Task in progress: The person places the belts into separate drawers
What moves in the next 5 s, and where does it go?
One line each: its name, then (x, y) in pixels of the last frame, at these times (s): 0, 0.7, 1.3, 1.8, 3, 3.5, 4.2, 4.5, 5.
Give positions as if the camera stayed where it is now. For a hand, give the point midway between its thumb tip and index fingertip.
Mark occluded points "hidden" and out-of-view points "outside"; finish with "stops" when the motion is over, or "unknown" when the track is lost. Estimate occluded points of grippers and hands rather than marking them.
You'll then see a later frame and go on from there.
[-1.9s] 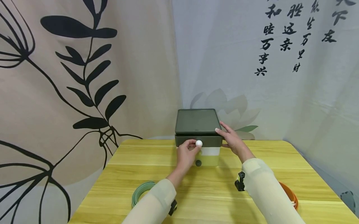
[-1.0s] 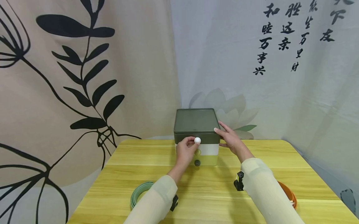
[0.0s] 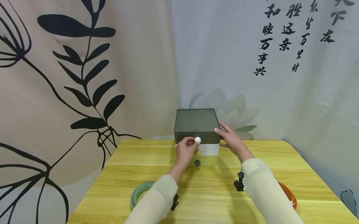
white drawer with yellow knob: (200, 150) (200, 150) (199, 150) (199, 150) (198, 152) (199, 155) (199, 158) (200, 160) (200, 162)
left hand: (194, 141) (193, 148) (194, 151) (195, 152) (195, 156) (196, 160) (196, 165) (197, 168) (197, 171)

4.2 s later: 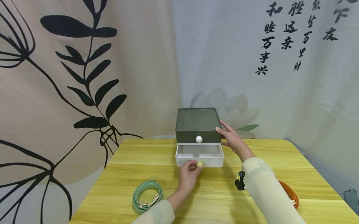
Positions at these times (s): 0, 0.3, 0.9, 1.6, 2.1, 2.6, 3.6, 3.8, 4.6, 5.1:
white drawer with yellow knob: (200, 157) (200, 159) (200, 161) (200, 163) stops
left hand: (197, 165) (198, 168) (198, 171) (197, 174) (198, 176) (198, 178) (182, 171) (175, 168) (148, 166) (139, 173)

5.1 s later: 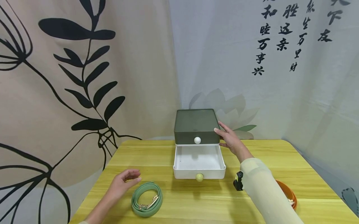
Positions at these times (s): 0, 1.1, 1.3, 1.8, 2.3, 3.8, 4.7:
coiled green belt: (147, 199) (147, 199) (147, 199) (147, 199) (147, 199) (150, 174) (165, 161)
left hand: (137, 174) (133, 194) (134, 196) (135, 201) (134, 205) (137, 182) (152, 168)

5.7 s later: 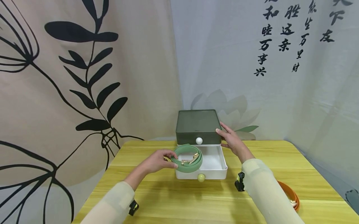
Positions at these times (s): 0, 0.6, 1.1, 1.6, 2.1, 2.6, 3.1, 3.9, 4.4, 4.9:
coiled green belt: (187, 158) (193, 158) stops
left hand: (175, 163) (182, 162) (187, 161) (188, 160) (188, 161) (189, 157) (187, 158) (189, 167) (192, 176) (194, 178)

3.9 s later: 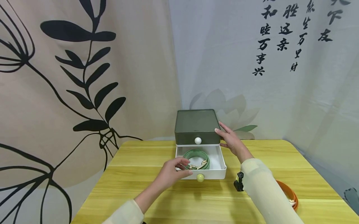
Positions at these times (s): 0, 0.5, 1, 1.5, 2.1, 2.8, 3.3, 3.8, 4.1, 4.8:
white drawer with yellow knob: (200, 172) (200, 172) (200, 172) (200, 172) (199, 171) (200, 168) (200, 162) (198, 156) (198, 154) (198, 152)
left hand: (188, 167) (191, 176) (193, 178) (194, 179) (196, 179) (196, 175) (196, 168) (195, 162) (194, 160) (194, 156)

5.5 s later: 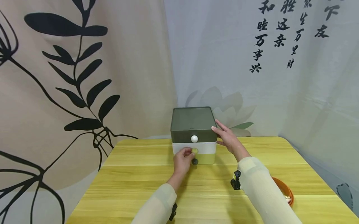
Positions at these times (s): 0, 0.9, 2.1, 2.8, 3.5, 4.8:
left hand: (191, 152) (189, 157) (177, 150) (169, 124) (173, 124) (174, 124)
right hand: (211, 123) (211, 123) (211, 123) (217, 141) (198, 160) (192, 163)

